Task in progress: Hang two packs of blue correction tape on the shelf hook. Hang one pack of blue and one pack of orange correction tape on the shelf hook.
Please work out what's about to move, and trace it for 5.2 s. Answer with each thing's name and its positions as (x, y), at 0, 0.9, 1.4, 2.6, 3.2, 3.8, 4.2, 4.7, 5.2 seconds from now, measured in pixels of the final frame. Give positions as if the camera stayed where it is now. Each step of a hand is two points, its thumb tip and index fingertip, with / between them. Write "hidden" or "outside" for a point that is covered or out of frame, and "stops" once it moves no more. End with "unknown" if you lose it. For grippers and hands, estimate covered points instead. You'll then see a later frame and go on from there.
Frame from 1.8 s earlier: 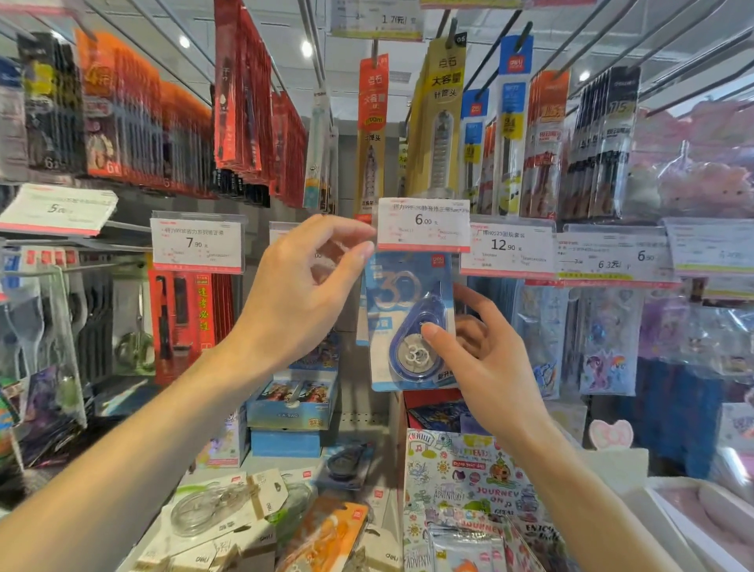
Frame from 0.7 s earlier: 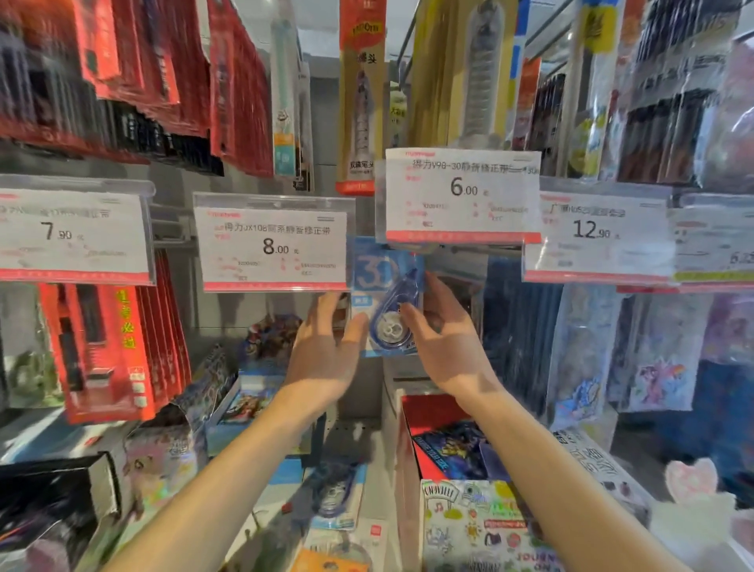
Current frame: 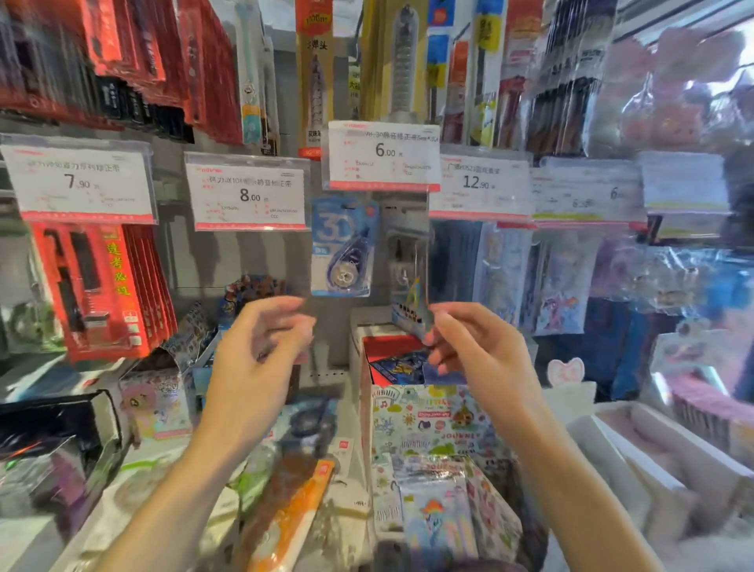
blue correction tape pack: (309, 425) (309, 425) (309, 425) (307, 408) (253, 403) (211, 448) (206, 457) (155, 422) (114, 382)
orange correction tape pack: (289, 519) (289, 519) (289, 519) (289, 519) (289, 519) (289, 519) (283, 509) (280, 440) (264, 380)
left hand: (304, 325)/(303, 307) (140, 434)/(143, 416) (154, 418)/(160, 406) (256, 409)/(261, 405) (229, 391)/(232, 374) (195, 463)/(205, 404) (186, 495)/(204, 421) (142, 449)/(141, 400) (97, 411)/(100, 350)
right hand: (442, 317)/(430, 314) (348, 398)/(337, 398) (268, 411)/(255, 410) (282, 415)/(322, 383) (273, 407)/(283, 385) (271, 460)/(306, 441) (239, 523)/(277, 511) (261, 437)/(288, 420) (242, 382)/(270, 359)

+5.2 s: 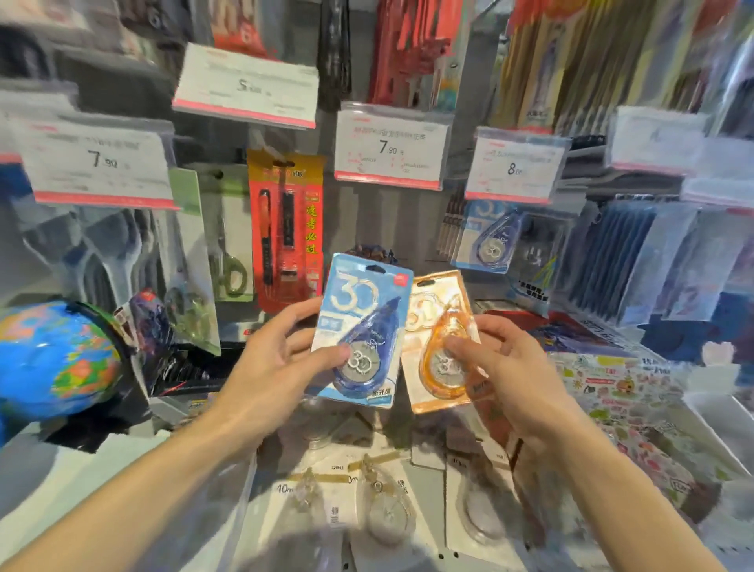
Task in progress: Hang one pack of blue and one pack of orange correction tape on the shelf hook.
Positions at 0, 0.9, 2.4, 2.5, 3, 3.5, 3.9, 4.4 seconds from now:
blue correction tape pack: (359, 330) (604, 257) (582, 244) (573, 241) (541, 235) (661, 221) (661, 221) hidden
orange correction tape pack: (441, 342) (702, 310) (696, 254) (680, 280) (640, 309) (641, 298) (651, 292) (633, 247)
left hand: (344, 354)/(335, 302) (553, 268)/(574, 213) (549, 270)/(541, 238) (544, 268)/(535, 239) (523, 254)/(504, 232) (581, 232)/(583, 201) (608, 169)/(626, 132) (622, 143)/(621, 124)
right hand: (446, 340)/(456, 323) (702, 317)/(723, 287) (704, 262)/(727, 233) (687, 286)/(710, 256) (656, 309)/(657, 286) (664, 298)/(655, 273) (677, 295)/(664, 268) (654, 252)/(654, 230)

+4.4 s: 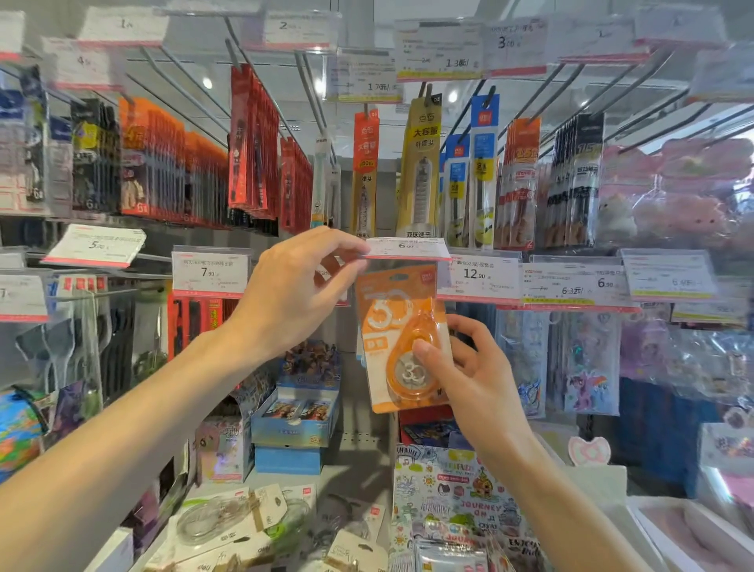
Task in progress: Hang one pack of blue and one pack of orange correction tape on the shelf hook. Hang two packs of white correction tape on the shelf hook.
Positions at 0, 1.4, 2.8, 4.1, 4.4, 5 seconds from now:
orange correction tape pack: (404, 339) (387, 328) stops
left hand: (360, 259)/(365, 246) (366, 339)/(357, 303) (351, 343)/(346, 325) (178, 525)/(184, 512) (147, 485)/(149, 471) (221, 517)/(234, 488)
right hand: (421, 343)/(434, 323) (400, 331)/(412, 315) (420, 333)/(423, 329) (387, 536)/(380, 539) (318, 493)/(312, 494) outside/(267, 543)

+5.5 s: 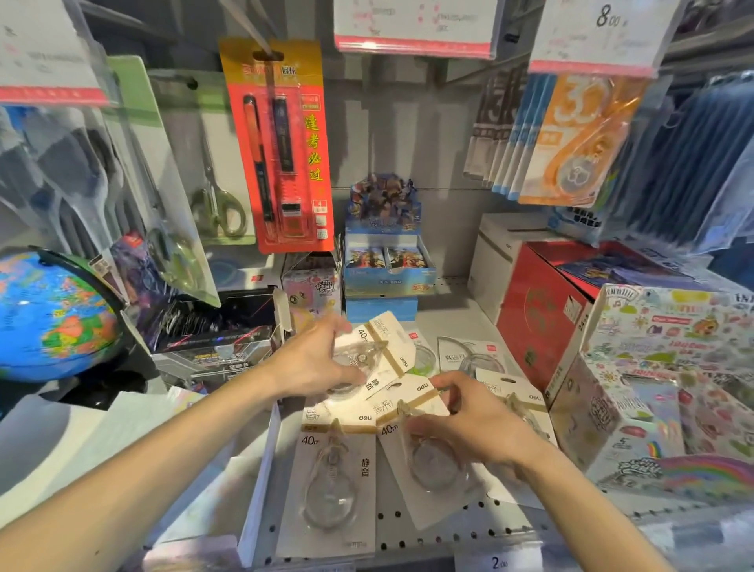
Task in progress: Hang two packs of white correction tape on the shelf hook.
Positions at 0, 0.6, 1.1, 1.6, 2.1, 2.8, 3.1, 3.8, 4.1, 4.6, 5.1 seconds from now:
white correction tape pack: (363, 360) (357, 341) (343, 336) (350, 346) (443, 261) (534, 196) (553, 124) (506, 102) (502, 88) (473, 123) (492, 180)
white correction tape pack: (424, 451) (420, 358) (394, 348) (407, 353) (612, 261) outside outside (739, 117) (743, 115) (600, 130) (627, 129)
8.00 price tag: (606, 26) (606, 26) (606, 26) (606, 26) (606, 26) (606, 26) outside outside outside (622, 11) (622, 11)
left hand: (367, 378)/(350, 330) (365, 335)/(345, 316) (365, 341)/(343, 316) (367, 348)/(350, 313) (461, 267)/(438, 228) (573, 211)/(532, 151) (600, 144)/(542, 69) (548, 118)/(496, 36) (542, 102)/(492, 19) (511, 139)/(464, 75) (506, 180)/(486, 135)
right hand: (409, 426)/(419, 394) (422, 331)/(434, 305) (399, 321)/(409, 293) (420, 366)/(426, 331) (577, 277)/(587, 241) (735, 172)/(716, 125) (694, 196)/(700, 151) (566, 159)/(572, 122) (563, 155)/(583, 105) (496, 154)/(524, 108) (529, 183)/(517, 177)

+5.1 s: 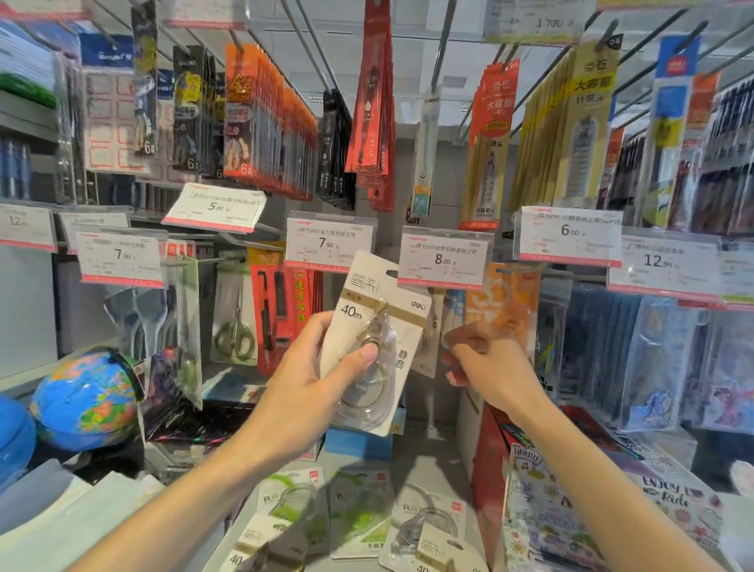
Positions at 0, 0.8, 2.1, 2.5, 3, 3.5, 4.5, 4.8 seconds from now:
white correction tape pack: (372, 344) (468, 369) (432, 331) (430, 329) (419, 319) (415, 319) (414, 309) (414, 309)
8.00 price tag: (443, 259) (443, 259) (450, 244) (447, 252) stops
left hand: (368, 347)/(363, 317) (399, 351)/(394, 327) (404, 254)/(410, 239) (382, 337)/(387, 326) (416, 309)/(389, 260) (413, 303)/(389, 269) (277, 457)/(283, 445) (221, 461)/(226, 450)
right hand: (457, 345)/(447, 339) (491, 376)/(494, 351) (449, 338)/(468, 300) (455, 346)/(470, 287) (432, 327)/(457, 286) (425, 317)/(453, 286) (463, 466)/(452, 463) (412, 491)/(401, 491)

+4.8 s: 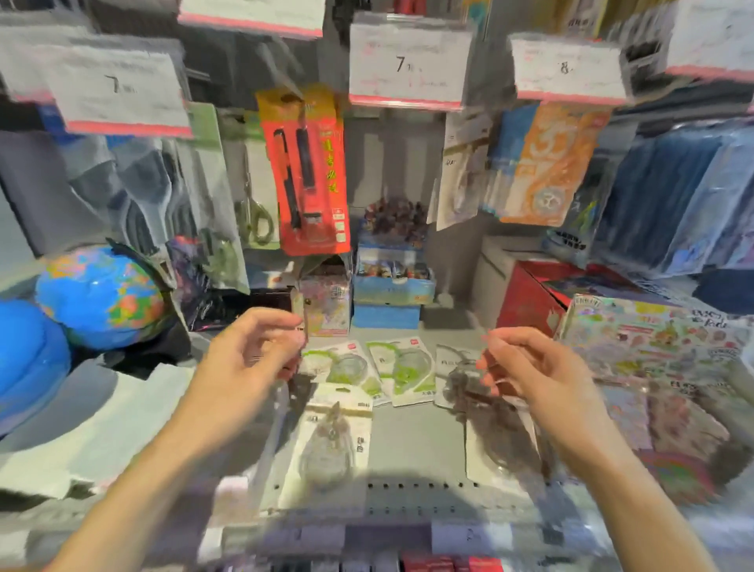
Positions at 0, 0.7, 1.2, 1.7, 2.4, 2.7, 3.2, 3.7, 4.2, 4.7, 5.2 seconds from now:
white correction tape pack: (329, 448) (328, 451) (351, 366) (392, 360) (381, 377) (368, 356) (319, 336) (327, 289) (485, 238) (558, 157) (556, 110)
white correction tape pack: (501, 442) (501, 442) (501, 442) (501, 442) (482, 401) (406, 360) (362, 341) (401, 303) (580, 244) (642, 207) (564, 173)
8.00 price tag: (569, 71) (569, 71) (569, 71) (569, 71) (569, 71) (569, 71) (569, 71) (569, 71) (569, 71) (569, 71) (591, 15)
left hand: (300, 337)/(304, 326) (332, 427)/(333, 401) (352, 375)/(342, 338) (394, 368)/(386, 339) (389, 374)/(380, 352) (375, 347)/(368, 327) (335, 330)/(322, 308) (342, 300)/(332, 273) (469, 246)/(457, 203) (524, 171)/(493, 104) (516, 131)/(496, 55)
right hand: (492, 342)/(483, 343) (366, 434)/(368, 413) (391, 365)/(390, 344) (462, 374)/(461, 359) (469, 415)/(490, 368) (396, 379)/(418, 321) (365, 350)/(394, 295) (406, 329)/(421, 305) (576, 264)/(582, 242) (627, 234)/(634, 203) (553, 189)/(561, 187)

